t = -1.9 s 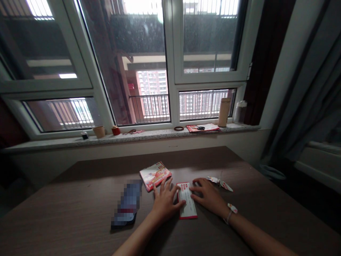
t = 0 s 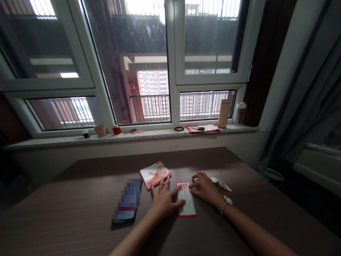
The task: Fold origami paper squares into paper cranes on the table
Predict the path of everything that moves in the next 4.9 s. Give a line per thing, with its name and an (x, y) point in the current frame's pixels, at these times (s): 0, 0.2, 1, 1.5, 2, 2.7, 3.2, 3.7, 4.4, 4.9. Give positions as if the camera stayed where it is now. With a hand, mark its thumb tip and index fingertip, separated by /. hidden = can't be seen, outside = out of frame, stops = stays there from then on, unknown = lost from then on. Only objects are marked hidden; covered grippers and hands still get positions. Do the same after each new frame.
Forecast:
left hand: (185, 202)/(180, 186) (185, 202)/(180, 186) (181, 195)/(181, 186) stops
right hand: (191, 191)/(189, 187) (192, 196)/(189, 187) (190, 192)/(187, 188) (192, 203)/(188, 188) (194, 212)/(188, 187) (194, 194)/(190, 191) (192, 189)/(188, 181) (191, 189)/(187, 182) (192, 202)/(188, 187) (196, 215)/(189, 187)

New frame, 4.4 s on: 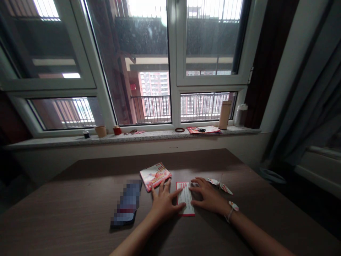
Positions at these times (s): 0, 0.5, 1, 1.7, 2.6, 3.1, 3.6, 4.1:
right hand: (192, 204)/(188, 189) (196, 218)/(189, 189) (194, 198)/(190, 192) (192, 190)/(189, 183) (192, 188)/(188, 184) (191, 195)/(188, 185) (195, 215)/(189, 188) (192, 214)/(186, 195)

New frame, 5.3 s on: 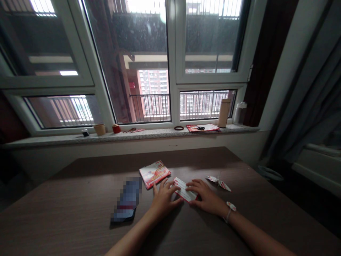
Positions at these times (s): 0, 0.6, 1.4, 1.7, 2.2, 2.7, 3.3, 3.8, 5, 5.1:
left hand: (181, 201)/(181, 190) (180, 198)/(180, 190) (176, 191)/(177, 192) (175, 192)/(175, 178) (174, 193)/(172, 178) (180, 196)/(177, 184) (182, 198)/(183, 188) (184, 198)/(185, 186) (183, 215)/(186, 192) (183, 214)/(185, 193)
right hand: (190, 205)/(185, 191) (190, 200)/(186, 192) (189, 198)/(187, 193) (192, 187)/(190, 188) (197, 187)/(190, 175) (191, 193)/(187, 190) (191, 199)/(184, 191) (190, 197)/(184, 185) (191, 209)/(186, 192) (191, 211)/(186, 192)

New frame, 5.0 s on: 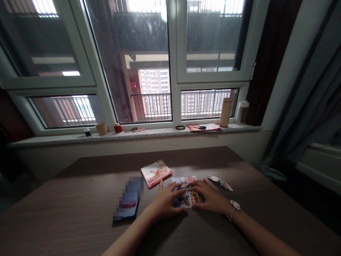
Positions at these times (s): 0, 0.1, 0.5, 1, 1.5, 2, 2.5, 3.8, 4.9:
left hand: (185, 214)/(187, 191) (185, 213)/(186, 193) (185, 209)/(185, 196) (184, 202)/(185, 196) (179, 193)/(181, 188) (179, 190)/(182, 188) (182, 195)/(182, 191) (181, 191)/(183, 187) (180, 191)/(183, 185)
right hand: (193, 208)/(187, 192) (193, 210)/(187, 192) (193, 209)/(188, 194) (195, 205)/(191, 199) (194, 191)/(191, 185) (195, 192)/(190, 188) (194, 194)/(189, 190) (192, 190)/(186, 184) (192, 190)/(187, 185)

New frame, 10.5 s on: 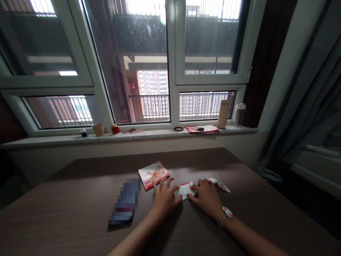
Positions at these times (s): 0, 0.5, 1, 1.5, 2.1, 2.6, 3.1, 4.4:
left hand: (180, 196)/(180, 189) (184, 199)/(179, 189) (185, 199)/(179, 190) (183, 199)/(179, 189) (182, 200)/(178, 188) (182, 199)/(178, 188) (180, 196)/(179, 194) (183, 206)/(185, 192)
right hand: (189, 194)/(191, 189) (188, 196)/(191, 189) (187, 196)/(191, 189) (190, 196)/(190, 186) (200, 194)/(191, 186) (202, 193)/(191, 186) (193, 191)/(190, 183) (191, 202)/(186, 190)

